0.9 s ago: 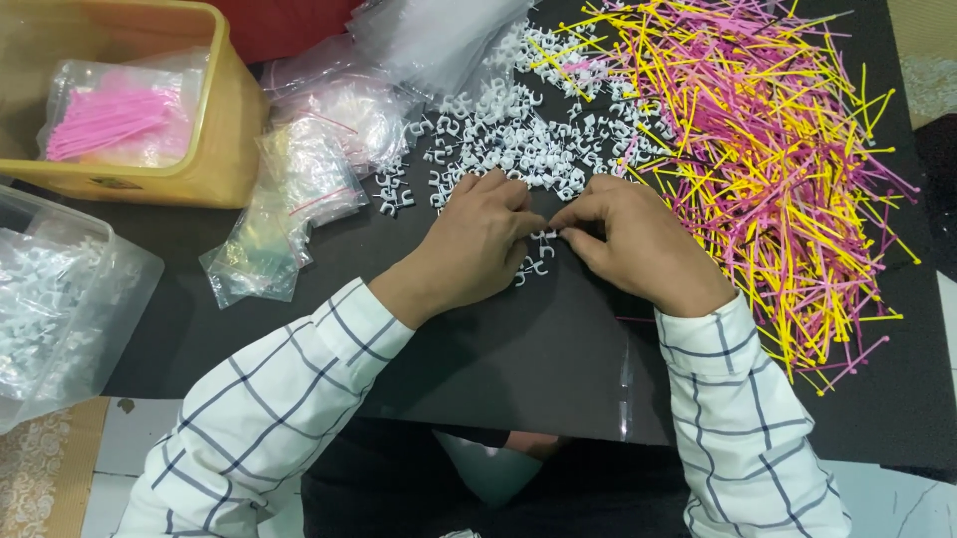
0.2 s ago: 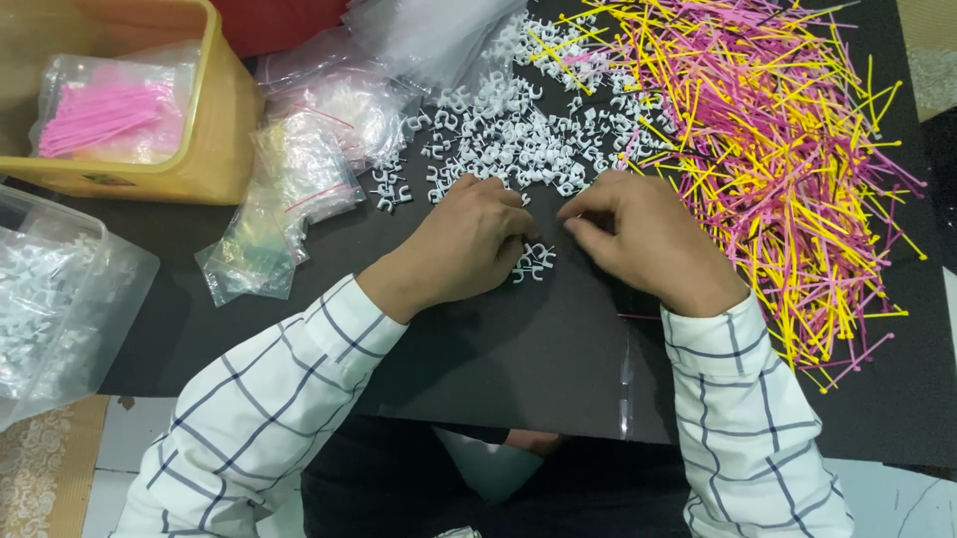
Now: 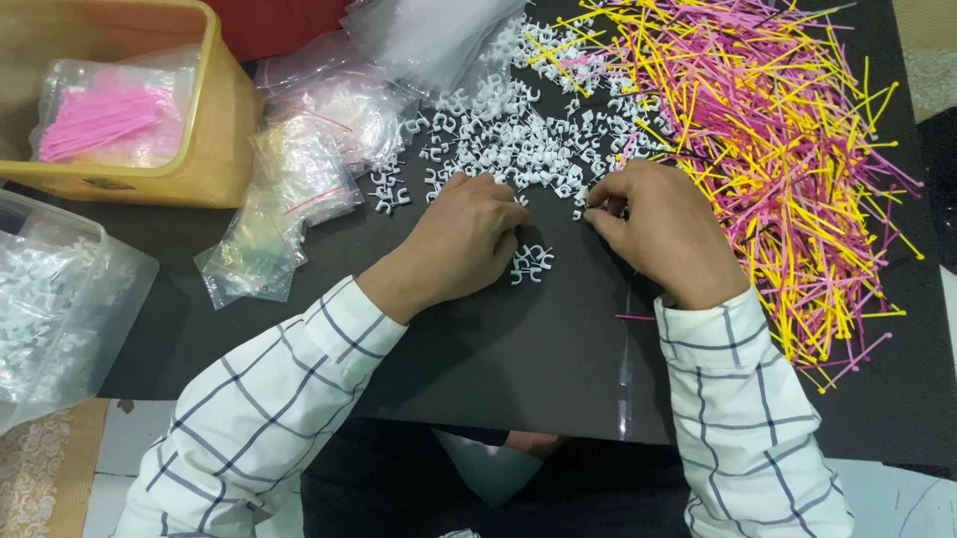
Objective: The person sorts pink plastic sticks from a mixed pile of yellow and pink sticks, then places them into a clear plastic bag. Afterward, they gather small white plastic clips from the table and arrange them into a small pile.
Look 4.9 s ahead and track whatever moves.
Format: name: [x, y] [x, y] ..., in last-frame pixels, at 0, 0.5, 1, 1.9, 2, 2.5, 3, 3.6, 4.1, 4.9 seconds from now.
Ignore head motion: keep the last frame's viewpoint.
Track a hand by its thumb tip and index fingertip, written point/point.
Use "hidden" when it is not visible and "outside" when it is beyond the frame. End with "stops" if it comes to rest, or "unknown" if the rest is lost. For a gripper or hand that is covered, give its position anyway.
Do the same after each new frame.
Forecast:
white plastic clip: [579, 209] [558, 204] [558, 207] [546, 221] [533, 230] [523, 234] [523, 234] [523, 234] hidden hidden
white plastic clip: hidden hidden hidden hidden hidden hidden [557, 197] [557, 197] [556, 192] [550, 215]
left hand: [504, 232]/[523, 228] [498, 220]/[518, 209] [510, 228]/[543, 205] [497, 223]/[520, 207] [492, 217]/[512, 199] [523, 191]/[530, 174] [513, 181]/[518, 178] [521, 206]/[528, 192] [527, 221]/[537, 198] [512, 202]/[528, 202]
right hand: [600, 216]/[592, 209] [588, 210]/[573, 192] [583, 210]/[574, 196] [564, 223]/[553, 211] [555, 237]/[542, 227] [561, 193]/[555, 169] [568, 181]/[564, 176] [575, 190]/[569, 177] [574, 190]/[570, 178] [568, 216]/[565, 210]

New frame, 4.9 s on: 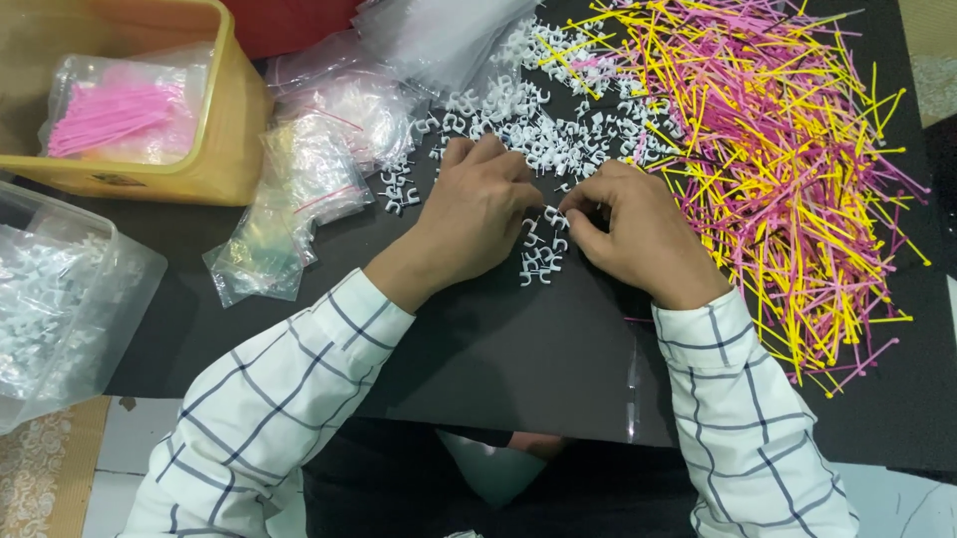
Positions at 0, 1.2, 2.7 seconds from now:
left hand: [519, 205]/[534, 205] [514, 208]/[537, 214] [503, 290]/[520, 243]
right hand: [575, 220]/[572, 213] [581, 209]/[561, 192] [557, 286]/[548, 247]

